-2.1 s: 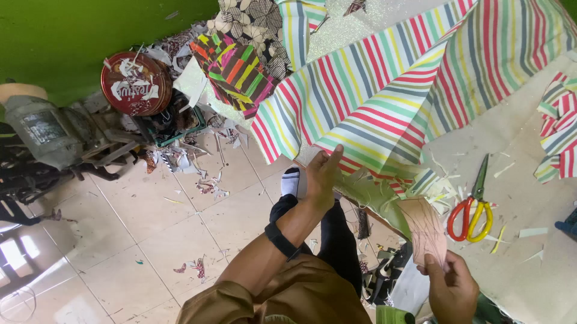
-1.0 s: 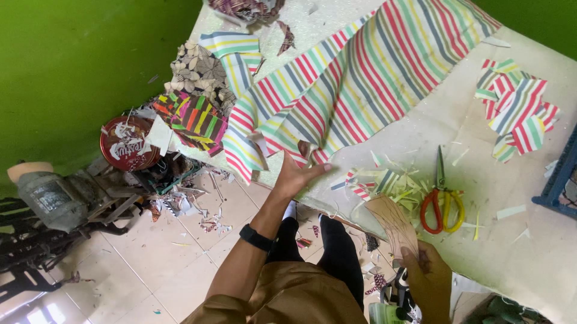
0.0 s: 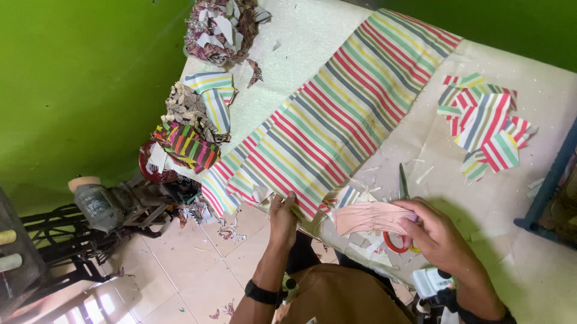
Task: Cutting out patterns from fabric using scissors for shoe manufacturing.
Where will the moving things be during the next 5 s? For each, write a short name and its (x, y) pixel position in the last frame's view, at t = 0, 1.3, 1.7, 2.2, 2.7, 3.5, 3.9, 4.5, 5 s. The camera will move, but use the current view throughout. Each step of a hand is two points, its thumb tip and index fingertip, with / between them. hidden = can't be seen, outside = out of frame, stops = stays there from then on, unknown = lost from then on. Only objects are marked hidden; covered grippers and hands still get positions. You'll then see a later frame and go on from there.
long multicolour striped fabric: (334, 117) (332, 108) (334, 107) (337, 114) (341, 111) (326, 121) (317, 124) (322, 123) (329, 118)
curved pink pattern template: (371, 218) (313, 180) (314, 180) (312, 181) (311, 179) (307, 182) stops
scissors with red and yellow handles: (404, 198) (404, 198) (404, 198) (404, 198) (406, 210) (401, 241) (352, 237) (344, 214) (338, 210)
left hand: (290, 193)/(294, 190) (296, 184)/(301, 182) (300, 183)/(306, 178) (300, 187)/(303, 194) (300, 187)/(303, 189) (296, 190)/(295, 199) stops
right hand: (402, 222)/(395, 206) (326, 167)/(326, 160) (325, 169)/(327, 161) (372, 190)/(376, 179) (395, 237)/(418, 225) (402, 269)/(399, 253) (359, 252)/(352, 242) (350, 224)/(342, 221) (352, 219)/(337, 219)

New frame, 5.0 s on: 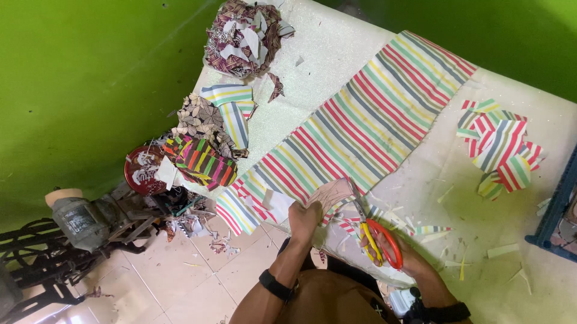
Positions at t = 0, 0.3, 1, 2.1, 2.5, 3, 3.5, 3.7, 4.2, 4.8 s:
long multicolour striped fabric: (356, 131) (366, 128) (374, 126) (377, 125) (378, 124) (376, 124) (376, 125) (374, 126) (372, 127) (376, 124)
scissors with red and yellow handles: (366, 222) (379, 217) (383, 219) (389, 212) (392, 208) (386, 209) (386, 207) (385, 206) (379, 204) (429, 210)
right hand: (382, 232)/(362, 231) (389, 234)/(362, 234) (379, 239)/(369, 237) (378, 233)/(366, 237) (376, 234)/(366, 234) (371, 235)/(369, 238) (375, 231)/(368, 230) (371, 229)/(370, 230) (369, 224)/(368, 228) (435, 237)/(418, 231)

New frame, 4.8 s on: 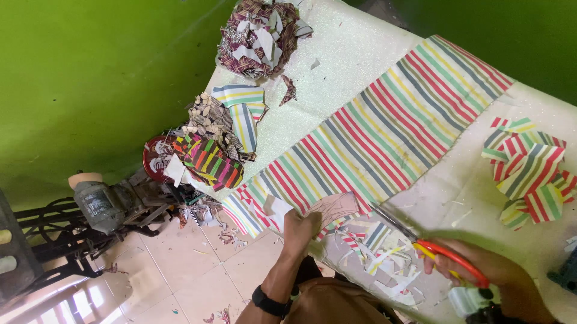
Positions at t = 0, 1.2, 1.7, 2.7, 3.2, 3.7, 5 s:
long multicolour striped fabric: (379, 135) (370, 129) stops
curved pink pattern template: (334, 207) (335, 205) (333, 205) (331, 208) (330, 209) (330, 211) (333, 219)
scissors with red and yellow handles: (422, 245) (388, 186) (389, 187) (381, 186) (374, 187) (370, 188) (360, 192)
left hand: (317, 214)/(317, 223) (318, 210)/(316, 220) (316, 212)/(316, 219) (313, 214)/(315, 212) (313, 215)/(312, 209) (314, 215)/(301, 198) (318, 221)/(306, 207)
right hand: (436, 263)/(420, 253) (399, 196)/(399, 199) (403, 193)/(400, 195) (397, 197)/(397, 193) (390, 197)/(386, 195) (388, 199)/(387, 191) (379, 199)/(377, 194)

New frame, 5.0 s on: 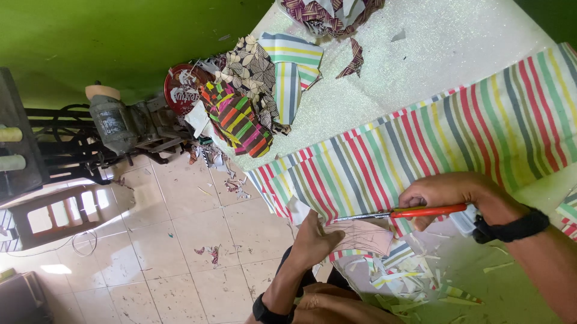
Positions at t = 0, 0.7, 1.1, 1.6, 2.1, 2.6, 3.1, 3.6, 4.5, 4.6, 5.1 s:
long multicolour striped fabric: (435, 146) (437, 146) (419, 150) (403, 152) (397, 150) (413, 141) (427, 144) (431, 139) stops
curved pink pattern template: (359, 235) (363, 232) (360, 243) (350, 241) (341, 244) (347, 241) (357, 254) (364, 257) (365, 258) (364, 258) (365, 262)
scissors with red and yellow handles: (397, 213) (447, 230) (419, 228) (389, 225) (379, 228) (382, 221) (442, 240) (403, 234) (400, 230) (400, 230) (393, 234)
left hand: (342, 233)/(330, 210) (347, 233)/(337, 207) (342, 242)/(328, 221) (336, 243)/(327, 211) (328, 246)/(331, 235) (333, 246)/(334, 236) (341, 249)/(341, 238) (347, 250)/(347, 239) (347, 252)/(346, 239) (347, 252)/(345, 238) (349, 255)/(349, 244)
right hand: (417, 230)/(415, 222) (474, 263)/(447, 225) (405, 255)/(409, 235) (371, 247)/(382, 229) (359, 250)/(374, 233) (370, 241)/(378, 223) (457, 258)/(454, 251) (423, 263)/(408, 236) (421, 256)/(403, 225) (421, 255)/(402, 225) (415, 261)/(400, 240)

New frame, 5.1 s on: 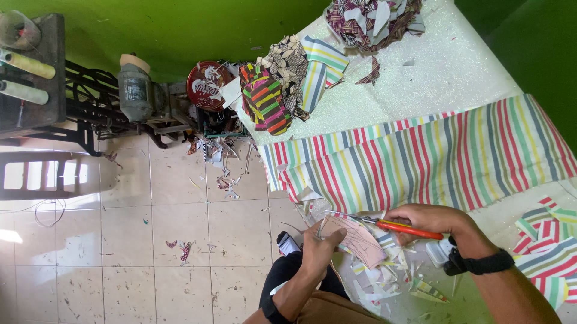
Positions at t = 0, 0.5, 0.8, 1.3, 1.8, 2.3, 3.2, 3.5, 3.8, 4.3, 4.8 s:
long multicolour striped fabric: (424, 161) (424, 161) (421, 163) (409, 164) (399, 168) (398, 159) (392, 165) stops
curved pink pattern template: (355, 238) (353, 240) (350, 243) (339, 247) (317, 229) (305, 208) (408, 266) outside outside outside outside
scissors with red and yellow handles: (380, 223) (374, 221) (375, 227) (361, 230) (351, 222) (332, 202) (438, 309) outside outside outside outside
left hand: (343, 229)/(344, 222) (341, 232)/(343, 226) (338, 233)/(340, 227) (329, 236)/(331, 232) (313, 217)/(316, 213) (305, 196)/(311, 191) (409, 248)/(417, 243) outside/(490, 322) outside outside outside
right hand: (396, 245)/(385, 231) (391, 250)/(380, 226) (388, 252)/(376, 234) (371, 257)/(366, 241) (356, 241)/(354, 235) (334, 234)/(329, 216) (418, 314)/(444, 307) outside outside outside outside

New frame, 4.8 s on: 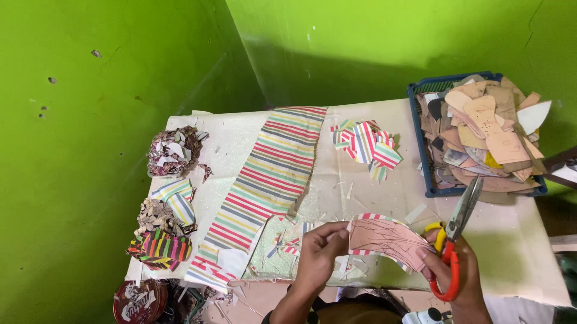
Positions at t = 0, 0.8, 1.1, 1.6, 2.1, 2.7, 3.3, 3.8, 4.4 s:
curved pink pattern template: (389, 239) (372, 237) (366, 229) (372, 263) (378, 270) (378, 271) (379, 270) (384, 265) (391, 244)
scissors with red and yellow handles: (450, 239) (423, 241) (425, 228) (411, 237) (420, 237) (417, 235) (429, 241) (451, 244) (415, 240)
left hand: (346, 234)/(353, 228) (351, 235)/(346, 218) (348, 236)/(339, 223) (375, 249)/(381, 221) (388, 253)/(392, 223) (391, 254)/(392, 233) (390, 248)/(389, 230) (386, 238)/(386, 224) (391, 232)/(386, 212)
right hand: (422, 253)/(429, 242) (401, 249)/(413, 236) (399, 239)/(411, 228) (393, 247)/(402, 236) (397, 247)/(405, 240) (394, 248)/(403, 238) (403, 253)/(410, 242) (416, 248)/(429, 242) (396, 247)/(410, 238)

